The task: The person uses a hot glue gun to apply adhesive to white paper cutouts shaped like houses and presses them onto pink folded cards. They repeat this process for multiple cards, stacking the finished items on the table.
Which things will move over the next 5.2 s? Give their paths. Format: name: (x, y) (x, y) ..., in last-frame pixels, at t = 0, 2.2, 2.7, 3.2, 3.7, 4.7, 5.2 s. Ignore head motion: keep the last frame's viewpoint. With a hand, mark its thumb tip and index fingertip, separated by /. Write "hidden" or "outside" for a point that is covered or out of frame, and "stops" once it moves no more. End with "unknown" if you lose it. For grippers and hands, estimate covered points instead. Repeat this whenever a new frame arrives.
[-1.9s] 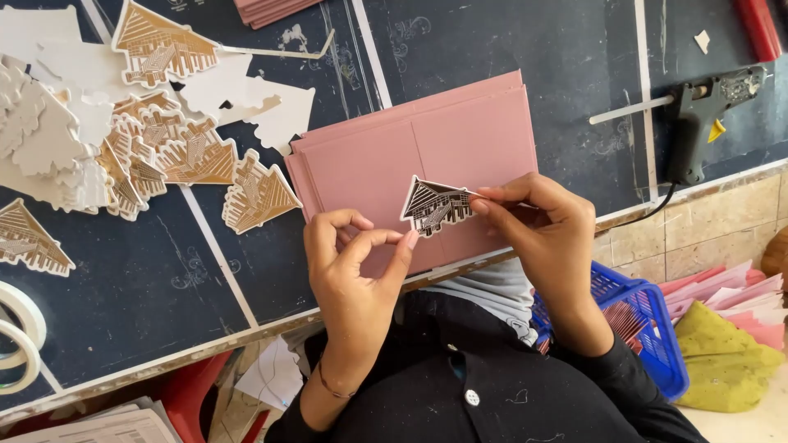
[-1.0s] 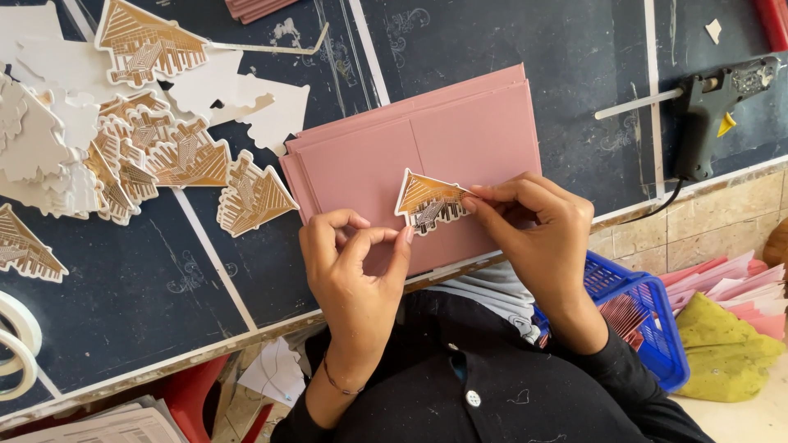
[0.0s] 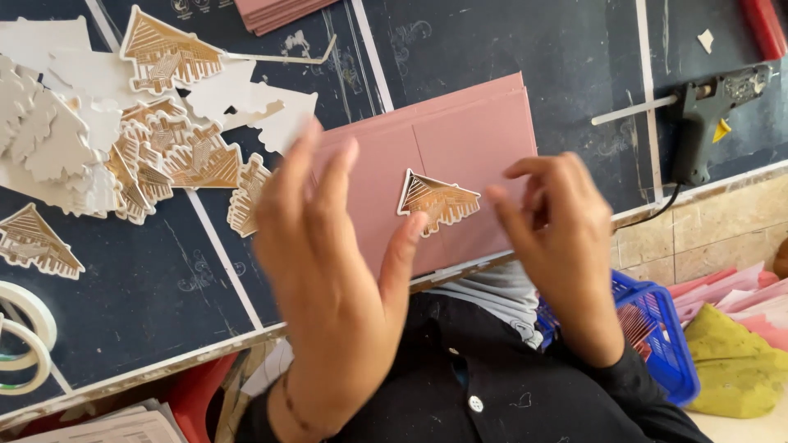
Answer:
black hot glue gun: (704, 113) (701, 113) (726, 105) (731, 159) (563, 252) (523, 270) (514, 278)
white and gold house cutout: (248, 197) (248, 197) (248, 197) (253, 192) (198, 236) (391, 242) (366, 213)
pink folded card: hidden outside (424, 182) stops
left hand: (420, 216)/(345, 145) outside (433, 290)/(408, 238) (243, 215)/(238, 203) (161, 254)/(175, 237) (382, 255)/(361, 228) (338, 241)/(321, 212)
right hand: (492, 188)/(510, 177) (679, 141)/(719, 125) (694, 132)/(731, 123) (726, 214)/(696, 167) (539, 281)/(518, 249) (483, 281)/(510, 262) (480, 283)/(512, 277)

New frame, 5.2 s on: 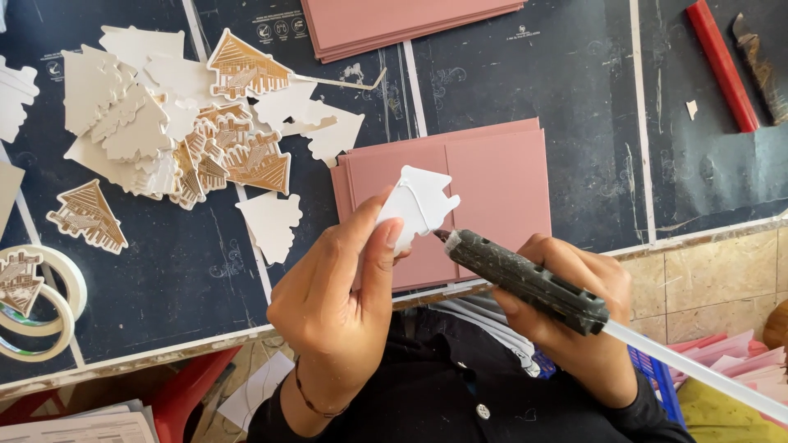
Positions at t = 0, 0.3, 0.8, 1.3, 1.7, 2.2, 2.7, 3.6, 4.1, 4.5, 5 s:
black hot glue gun: (527, 281) (554, 263) (538, 265) (634, 193) (689, 160) stops
white and gold house cutout: (417, 204) (434, 217) (422, 205) (406, 190) (417, 194) (437, 200) (468, 215) (449, 220) stops
left hand: (389, 227)/(379, 201) (413, 236)/(406, 209) (394, 227)/(387, 199) (384, 207)/(379, 204) (406, 207)/(396, 195) (437, 213)/(417, 221) (435, 230)/(429, 229) (427, 228)/(418, 237) stops
right hand: (495, 287)/(522, 288) (517, 274)/(541, 269) (503, 272)/(528, 274) (598, 205)/(626, 206) (658, 194)/(719, 164) (450, 241)/(451, 242) (507, 218)/(507, 204) (481, 215)/(487, 209) stops

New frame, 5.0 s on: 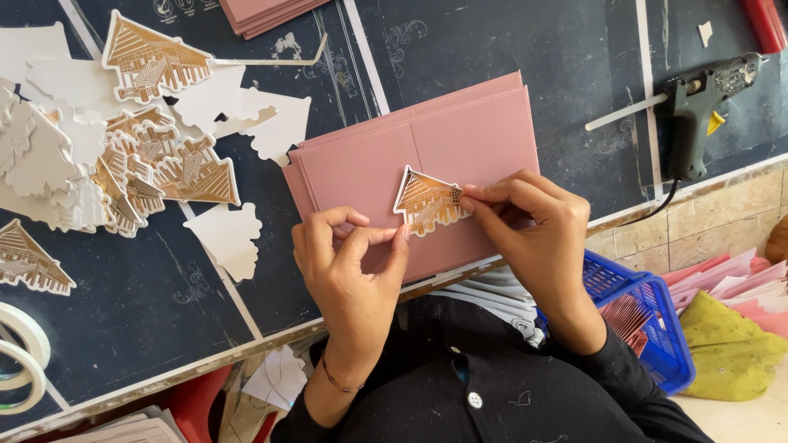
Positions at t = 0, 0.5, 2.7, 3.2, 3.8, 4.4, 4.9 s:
black hot glue gun: (697, 106) (697, 106) (694, 100) (693, 101) (783, 160) (682, 209) (497, 302)
white and gold house cutout: (227, 237) (227, 237) (227, 237) (227, 237) (227, 237) (240, 244) (284, 223)
pink folded card: hidden hidden hidden hidden (467, 114) (456, 212) (456, 212)
right hand: (461, 197)/(467, 193) (463, 195)/(469, 195) (670, 129)/(712, 120) (668, 126)/(711, 117) (776, 177)/(765, 144) (661, 245)/(616, 221) (470, 311)/(474, 297)

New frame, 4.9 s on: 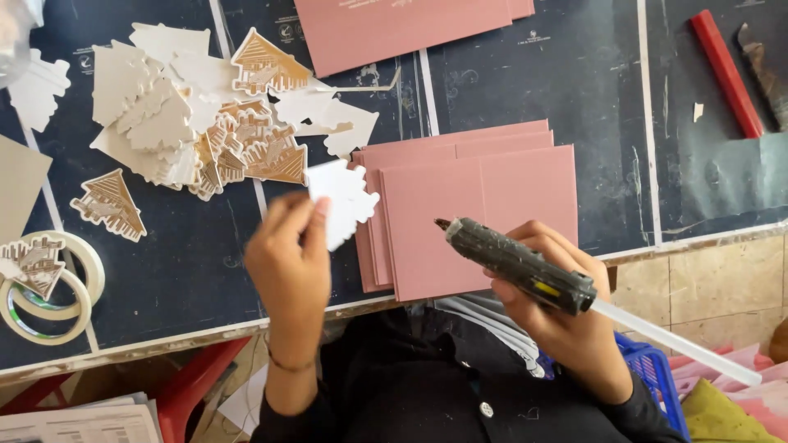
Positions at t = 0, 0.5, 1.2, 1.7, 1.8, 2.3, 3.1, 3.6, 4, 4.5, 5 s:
black hot glue gun: (520, 265) (522, 258) (530, 257) (545, 265) (555, 256) (551, 245) (693, 176) (710, 166) stops
white and gold house cutout: (340, 201) (420, 215) (439, 217) (440, 204) (442, 206) (446, 211) (426, 182) (450, 191) (496, 201) (494, 227) (491, 230)
left hand: (324, 205)/(324, 205) (401, 226)/(395, 218) (417, 226)/(413, 218) (417, 213)/(409, 204) (421, 214)/(414, 209) (423, 219)/(418, 211) (411, 192)/(399, 188) (445, 207)/(428, 205) (473, 223)/(463, 215) (467, 240)/(457, 241) (469, 244)/(455, 251)
right hand: (494, 277)/(496, 274) (492, 275)/(506, 261) (497, 264)/(517, 261) (511, 271)/(532, 269) (518, 264)/(537, 265) (516, 252)/(543, 263) (655, 192)/(693, 191) (609, 195)/(629, 172) (528, 221)/(532, 221) (529, 235)/(530, 238) (520, 233)/(525, 228)

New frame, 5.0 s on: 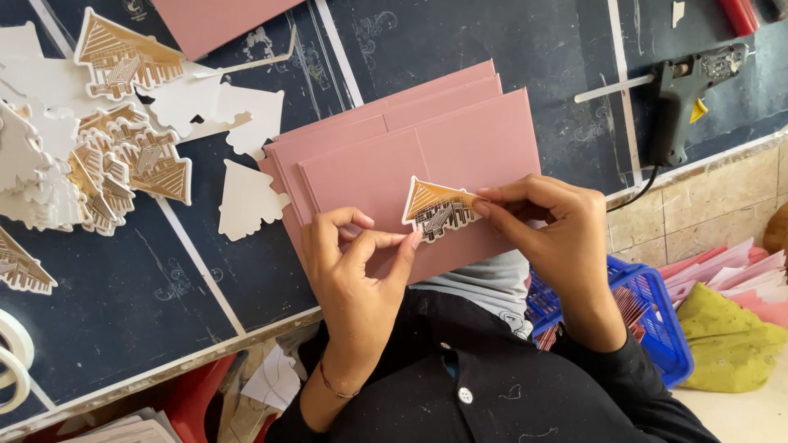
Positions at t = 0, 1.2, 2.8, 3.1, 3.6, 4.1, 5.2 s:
black hot glue gun: (686, 96) (686, 96) (686, 96) (686, 96) (692, 95) (689, 97) (748, 284)
white and gold house cutout: (250, 202) (250, 202) (250, 202) (250, 202) (250, 202) (250, 202) (171, 186)
pink folded card: (222, 18) (222, 18) (222, 18) (222, 18) outside outside (418, 206)
left hand: (418, 230)/(403, 240) (418, 228)/(403, 246) (540, 180)/(492, 43) (510, 179)/(497, 84) unknown
right hand: (476, 203)/(482, 197) (477, 204)/(487, 209) (662, 137)/(656, 139) (684, 125)/(710, 121) (637, 126)/(696, 113) (658, 122)/(695, 109) (733, 247)/(668, 219)

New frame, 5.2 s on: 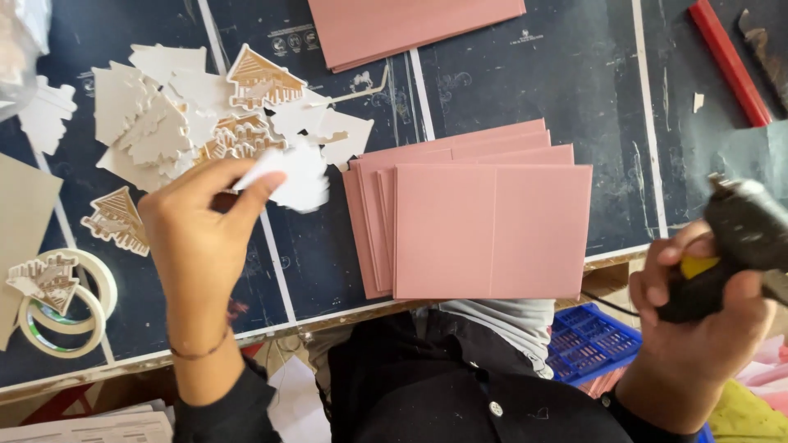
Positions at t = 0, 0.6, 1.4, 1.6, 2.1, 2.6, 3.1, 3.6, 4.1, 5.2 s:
black hot glue gun: (739, 246) (629, 233) (648, 219) (662, 222) (663, 213) (640, 213) (589, 236) (578, 233) (565, 248) (570, 236)
white and gold house cutout: (289, 176) (438, 211) (525, 224) (527, 242) (511, 231) (516, 242) (475, 206) (474, 212) (469, 197) (464, 194)
left hand: (281, 173)/(263, 171) (399, 216)/(385, 196) (503, 240)/(499, 251) (532, 269)/(529, 262) (511, 247)/(508, 276) (501, 245)/(499, 237) (461, 225)/(445, 228) (460, 232)/(442, 229) (451, 221)/(436, 223) (448, 218)/(431, 219)
right hand: (744, 280)/(689, 258) (590, 266)/(584, 254) (572, 267)/(590, 234) (569, 258)/(602, 237) (634, 239)/(579, 239) (567, 240)/(574, 236) (545, 250)/(538, 254) (538, 245)/(550, 255) (528, 259)/(552, 266) (535, 244)/(559, 257)

